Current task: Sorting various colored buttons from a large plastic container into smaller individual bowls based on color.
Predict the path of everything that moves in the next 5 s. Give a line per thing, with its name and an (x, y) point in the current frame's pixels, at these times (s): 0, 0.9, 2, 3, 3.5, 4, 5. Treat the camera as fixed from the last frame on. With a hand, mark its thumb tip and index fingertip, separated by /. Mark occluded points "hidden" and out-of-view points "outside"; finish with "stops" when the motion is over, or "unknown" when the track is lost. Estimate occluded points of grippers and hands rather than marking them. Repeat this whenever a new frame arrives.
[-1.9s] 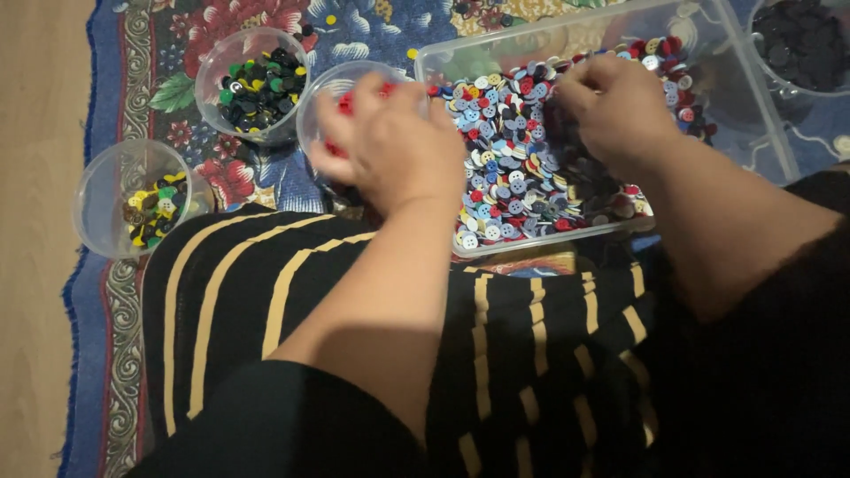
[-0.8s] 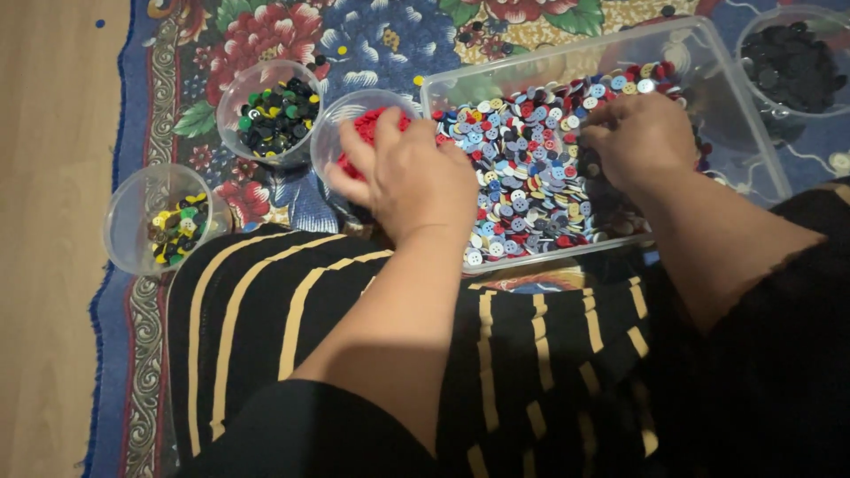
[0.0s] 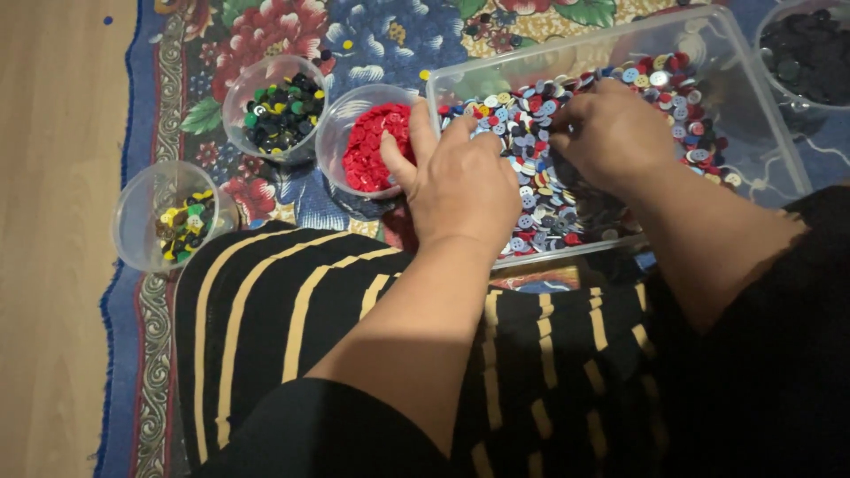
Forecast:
left hand: (497, 161)/(494, 156) (501, 158)/(498, 150) (402, 133)/(413, 138) (508, 167)/(489, 172) (516, 147)/(521, 150) (530, 160)/(526, 165) (529, 197)/(539, 191)
right hand: (558, 141)/(561, 127) (528, 133)/(533, 137) (562, 143)/(561, 128) (530, 159)/(512, 152) (561, 106)/(555, 102) (610, 116)/(602, 90) (629, 132)/(625, 129)

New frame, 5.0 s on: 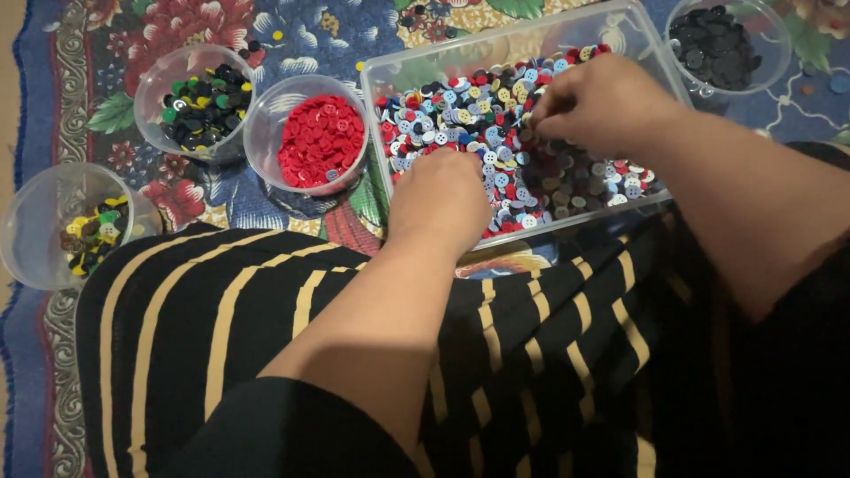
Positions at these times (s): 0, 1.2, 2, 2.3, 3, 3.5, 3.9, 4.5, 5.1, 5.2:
left hand: (462, 195)/(472, 190) (452, 155)/(451, 169) (335, 139)/(343, 152) (345, 130)/(357, 141) (474, 196)/(465, 203) (463, 180)/(465, 192) (464, 160)/(459, 168) (455, 190)/(454, 198) (455, 185)/(460, 187) (455, 184)/(458, 186)
right hand: (551, 131)/(548, 128) (484, 170)/(489, 180) (493, 194)/(480, 187) (490, 202)/(460, 164) (482, 187)/(487, 201) (487, 158)/(479, 169) (515, 142)/(496, 133) (563, 138)/(561, 129) (524, 142)/(531, 147) (514, 150)/(520, 157)

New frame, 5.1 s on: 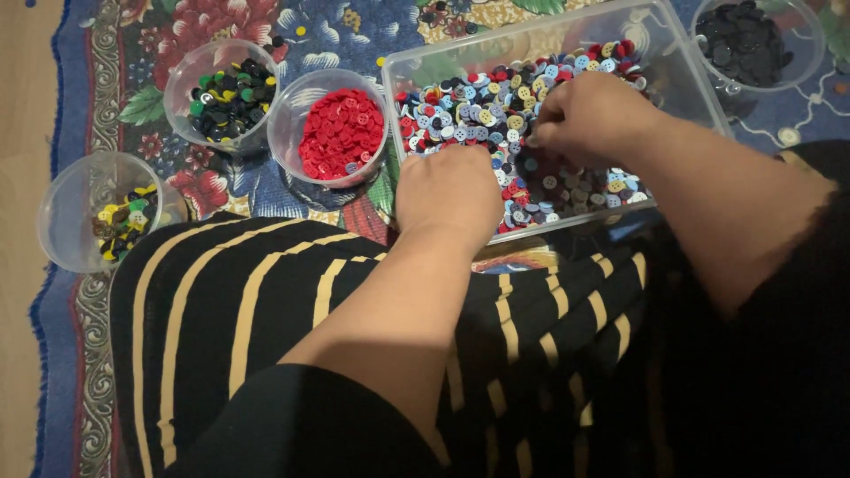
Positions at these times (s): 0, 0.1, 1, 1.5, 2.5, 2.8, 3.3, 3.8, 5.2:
left hand: (471, 183)/(476, 185) (471, 182)/(474, 184) (332, 163)/(310, 167) (415, 131)/(420, 142) (333, 118)/(338, 127) (418, 127)/(422, 130) (469, 159)/(446, 159) (457, 145)/(455, 156) (477, 161)/(473, 170)
right hand: (542, 141)/(549, 146) (531, 149)/(538, 157) (522, 144)/(522, 137) (539, 153)/(523, 152) (594, 114)/(591, 104) (557, 141)/(562, 134) (490, 149)/(481, 142) (477, 138)/(452, 125) (486, 149)/(487, 159)

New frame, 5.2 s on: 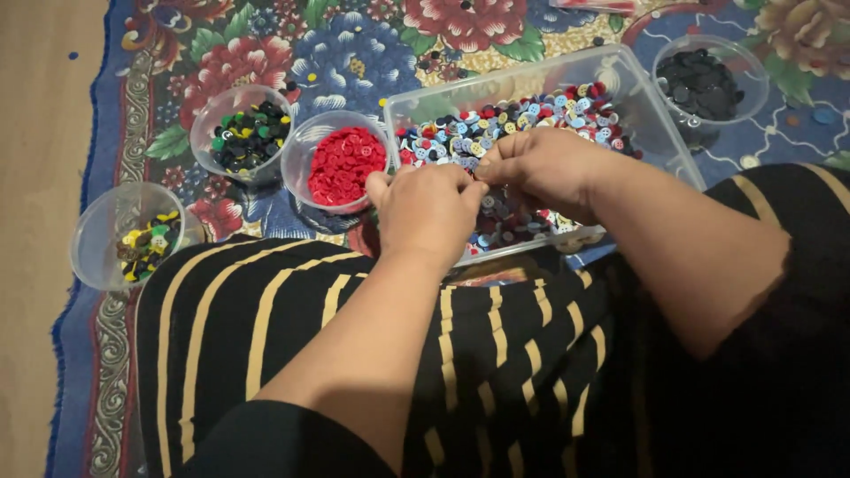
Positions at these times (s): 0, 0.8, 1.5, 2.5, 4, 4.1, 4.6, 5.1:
left hand: (475, 185)/(472, 193) (443, 151)/(449, 170) (390, 150)/(396, 158) (467, 174)/(471, 169) (455, 184)/(445, 170) (451, 183)/(446, 173) (450, 163)/(452, 163) (378, 149)/(371, 170)
right hand: (485, 173)/(485, 182) (544, 141)/(534, 135) (529, 170)/(530, 151) (498, 147)/(506, 159) (474, 197)/(472, 185) (477, 198)/(481, 194) (460, 153)/(464, 165) (480, 176)/(475, 160)

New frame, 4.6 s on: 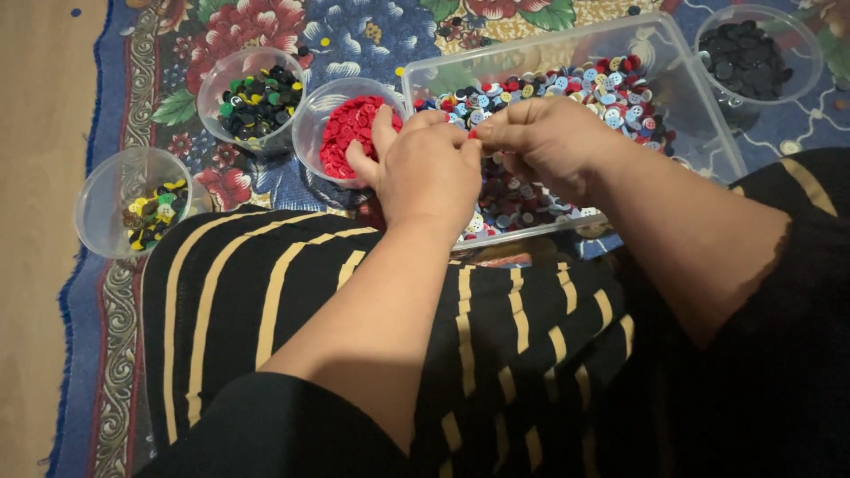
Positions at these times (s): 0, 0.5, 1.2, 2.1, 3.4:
left hand: (468, 141)/(470, 141) (394, 124)/(385, 146) (448, 146)/(446, 146) (475, 137)/(470, 155) (402, 140)/(411, 137)
right hand: (478, 130)/(482, 142) (498, 155)/(493, 138) (469, 155)/(475, 158) (480, 141)/(479, 146) (486, 172)/(472, 164)

